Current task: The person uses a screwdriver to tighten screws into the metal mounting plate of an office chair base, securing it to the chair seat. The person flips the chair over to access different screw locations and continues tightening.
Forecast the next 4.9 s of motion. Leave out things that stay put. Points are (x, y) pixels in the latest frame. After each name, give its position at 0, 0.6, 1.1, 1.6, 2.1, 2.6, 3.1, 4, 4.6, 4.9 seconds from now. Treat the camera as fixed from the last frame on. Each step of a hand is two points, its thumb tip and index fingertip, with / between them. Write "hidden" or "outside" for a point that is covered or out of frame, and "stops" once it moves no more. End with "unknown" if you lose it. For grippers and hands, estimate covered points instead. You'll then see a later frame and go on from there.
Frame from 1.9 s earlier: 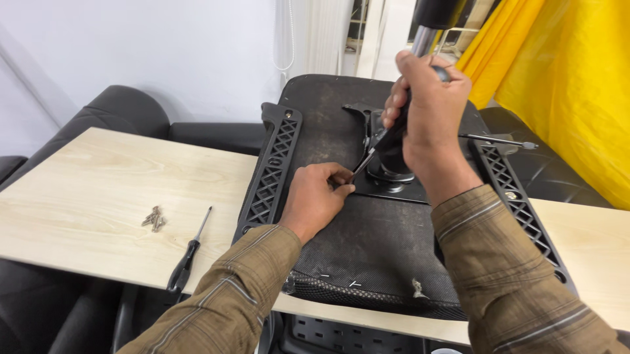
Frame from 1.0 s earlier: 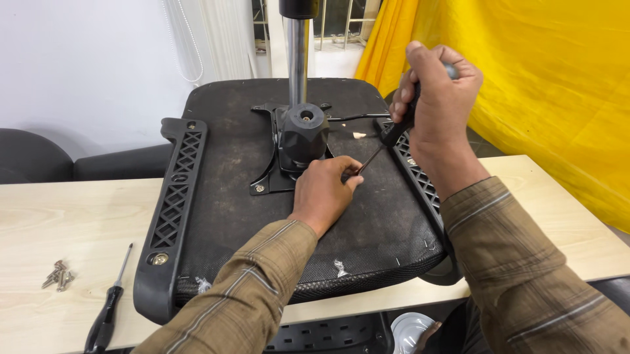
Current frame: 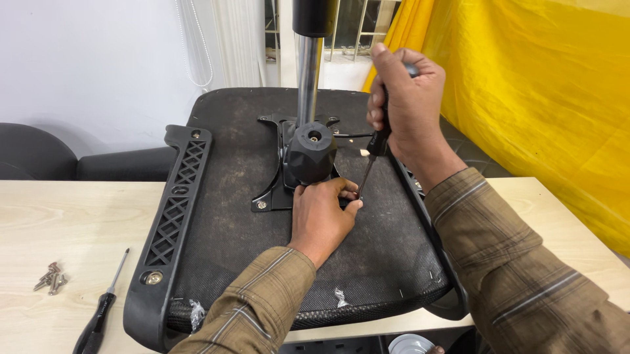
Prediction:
large black-handled screwdriver: (381, 136) (369, 137) (354, 125) (364, 124) (365, 126) (355, 123) (361, 125) stops
right hand: (380, 49)/(387, 81) (359, 49)/(370, 81) (361, 92)/(339, 63) (359, 88)/(353, 63) (370, 89)/(362, 65) (354, 92)/(343, 72) (354, 91)/(352, 63) (367, 91)/(353, 62) (346, 93)/(344, 67) (349, 93)/(351, 65)

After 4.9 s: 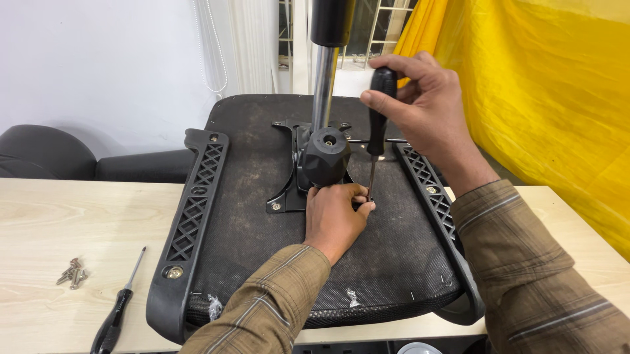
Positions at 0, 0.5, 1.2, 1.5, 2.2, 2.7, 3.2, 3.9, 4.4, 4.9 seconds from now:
black office chair seat with armrests and mounting plate: (313, 200) (313, 200) (313, 200) (313, 200) (313, 200) (316, 203) (325, 199) (332, 200) (324, 198) (323, 194)
large black-handled screwdriver: (377, 130) (388, 130) (377, 128) (380, 129) (456, 117) (488, 254) (494, 232) (521, 215) (423, 311) (447, 310)
left hand: (373, 205)/(368, 198) (370, 205)/(369, 196) (367, 206)/(366, 194) (368, 205)/(366, 194) (358, 214)/(357, 191) (209, 201)/(202, 219) (232, 206)/(236, 217) (257, 219)/(191, 225) (209, 130)/(201, 144) (208, 143)/(209, 156)
right hand: (367, 97)/(371, 70) (385, 89)/(394, 65) (380, 95)/(375, 64) (377, 94)/(377, 65) (426, 108)/(443, 103) (457, 275)/(495, 254) (473, 242)/(491, 238) (497, 227)/(525, 240) (395, 308)/(420, 310) (415, 274)/(421, 293)

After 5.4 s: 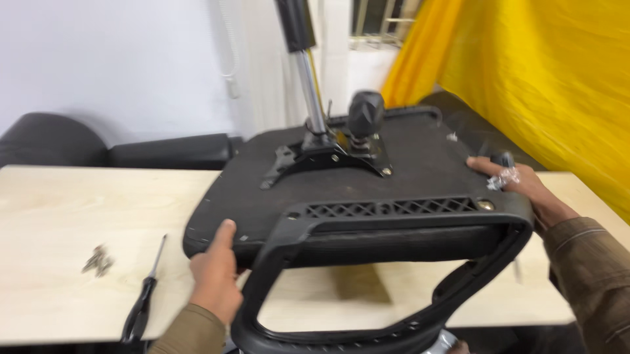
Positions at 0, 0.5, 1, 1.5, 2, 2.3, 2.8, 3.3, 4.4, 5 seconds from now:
black office chair seat with armrests and mounting plate: (340, 187) (316, 200) (305, 204) (300, 211) (300, 217) (298, 204) (311, 188) (295, 201) (310, 205) (312, 209)
large black-handled screwdriver: (508, 172) (480, 219) (490, 228) (491, 262) (456, 197) (454, 184) (473, 139) (432, 131) (501, 63) hidden
left hand: (228, 223)/(230, 234) (218, 235)/(202, 266) (203, 250)/(195, 265) (194, 205)/(198, 223) (211, 190)/(208, 210) (204, 190)/(201, 206) (187, 187)/(184, 203) (172, 231)/(163, 240) (206, 252)/(208, 276) (184, 198)/(114, 192)
right hand: (480, 174)/(471, 174) (439, 195)/(439, 196) (454, 198)/(462, 219) (459, 197)/(457, 234) (435, 193)/(429, 206) (434, 180)/(421, 194) (448, 144)/(438, 150) (411, 141)/(407, 145) (469, 91)/(479, 83) (424, 225)/(448, 230)

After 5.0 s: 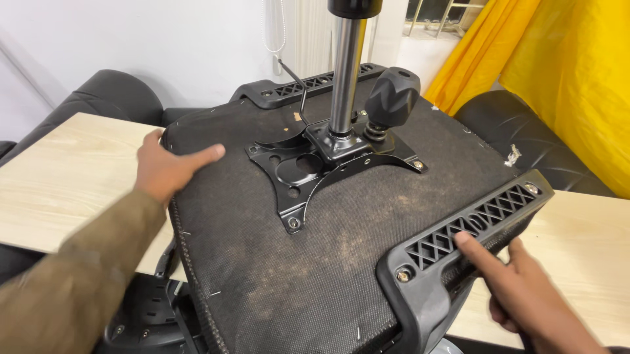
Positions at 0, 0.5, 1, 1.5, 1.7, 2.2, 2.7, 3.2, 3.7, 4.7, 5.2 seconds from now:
black office chair seat with armrests and mounting plate: (340, 192) (340, 194) (342, 185) (351, 194) (350, 195) (349, 207) stops
large black-handled screwdriver: hidden hidden hidden hidden hidden (497, 181) (443, 252) (437, 255) (464, 236) (458, 235) (434, 234)
left hand: (218, 153)/(159, 134) (203, 121)/(196, 129) (194, 161)/(172, 165) (190, 250)/(143, 272) (193, 258)/(149, 273) (197, 267)/(149, 228) outside/(280, 205) (309, 340)/(284, 212) (308, 268)/(283, 208) (289, 209)/(288, 208) (275, 204)/(271, 193)
right hand: (460, 239)/(487, 254) (430, 252)/(481, 247) (482, 206)/(490, 194) (495, 180)/(492, 161) (491, 177)/(490, 161) (461, 194)/(477, 167) (396, 233)/(404, 227) (399, 233)/(406, 235) (435, 242)/(427, 227) (422, 235)/(424, 232) (374, 174)/(376, 162)

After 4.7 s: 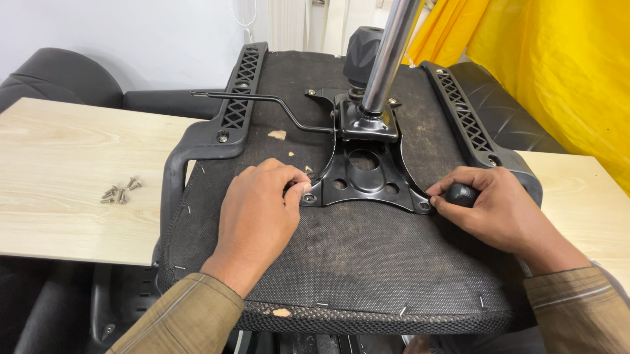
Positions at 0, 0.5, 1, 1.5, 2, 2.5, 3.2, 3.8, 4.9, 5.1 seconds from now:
large black-handled screwdriver: (468, 199) (467, 196) (354, 195) (354, 190) (355, 191) (358, 188) (399, 187) (399, 189) (422, 111) (416, 99)
silver screw: hidden hidden hidden hidden (134, 208) (149, 206) (308, 188) (318, 189) stops
left hand: (306, 186)/(304, 185) (295, 180)/(289, 169) (143, 181)/(139, 178) (134, 214)/(126, 201) (133, 210)/(124, 206) (151, 204)/(145, 214) (306, 188)/(311, 176) (316, 201)/(321, 191) (319, 196)/(320, 185) (320, 196)/(319, 189)
right hand: (433, 201)/(434, 199) (406, 141)/(401, 130) (369, 139)/(367, 154) (366, 135)/(367, 144) (368, 136)/(368, 142) (371, 146)/(380, 148) (425, 148)/(423, 161) (422, 149)/(426, 163) (417, 94)/(500, 23) (402, 90)/(476, 2)

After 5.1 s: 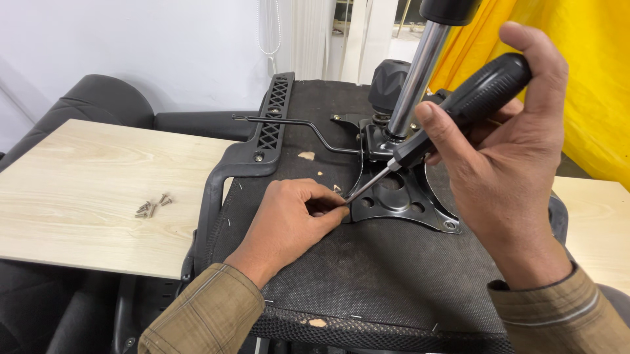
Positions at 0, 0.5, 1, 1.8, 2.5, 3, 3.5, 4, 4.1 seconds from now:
large black-handled screwdriver: (443, 123) (410, 111) (403, 112) (418, 114) (373, 112) (375, 120) (374, 119) (379, 115) (380, 114)
silver screw: (345, 205) (345, 209) (344, 208) (342, 209) (338, 210) (334, 211) stops
left hand: (346, 211)/(344, 205) (345, 215)/(343, 209) (348, 214)/(342, 209) (345, 218)/(340, 205) (344, 216)/(335, 206) (343, 217)/(337, 206) (346, 217)/(336, 211) stops
right hand: (430, 115)/(499, 41) (412, 93)/outside (413, 105)/(444, 11) (431, 103)/(471, 11) (385, 93)/(396, 14) (363, 90)/(379, 18) (353, 93)/(368, 30) (358, 92)/(378, 29) (362, 85)/(372, 13)

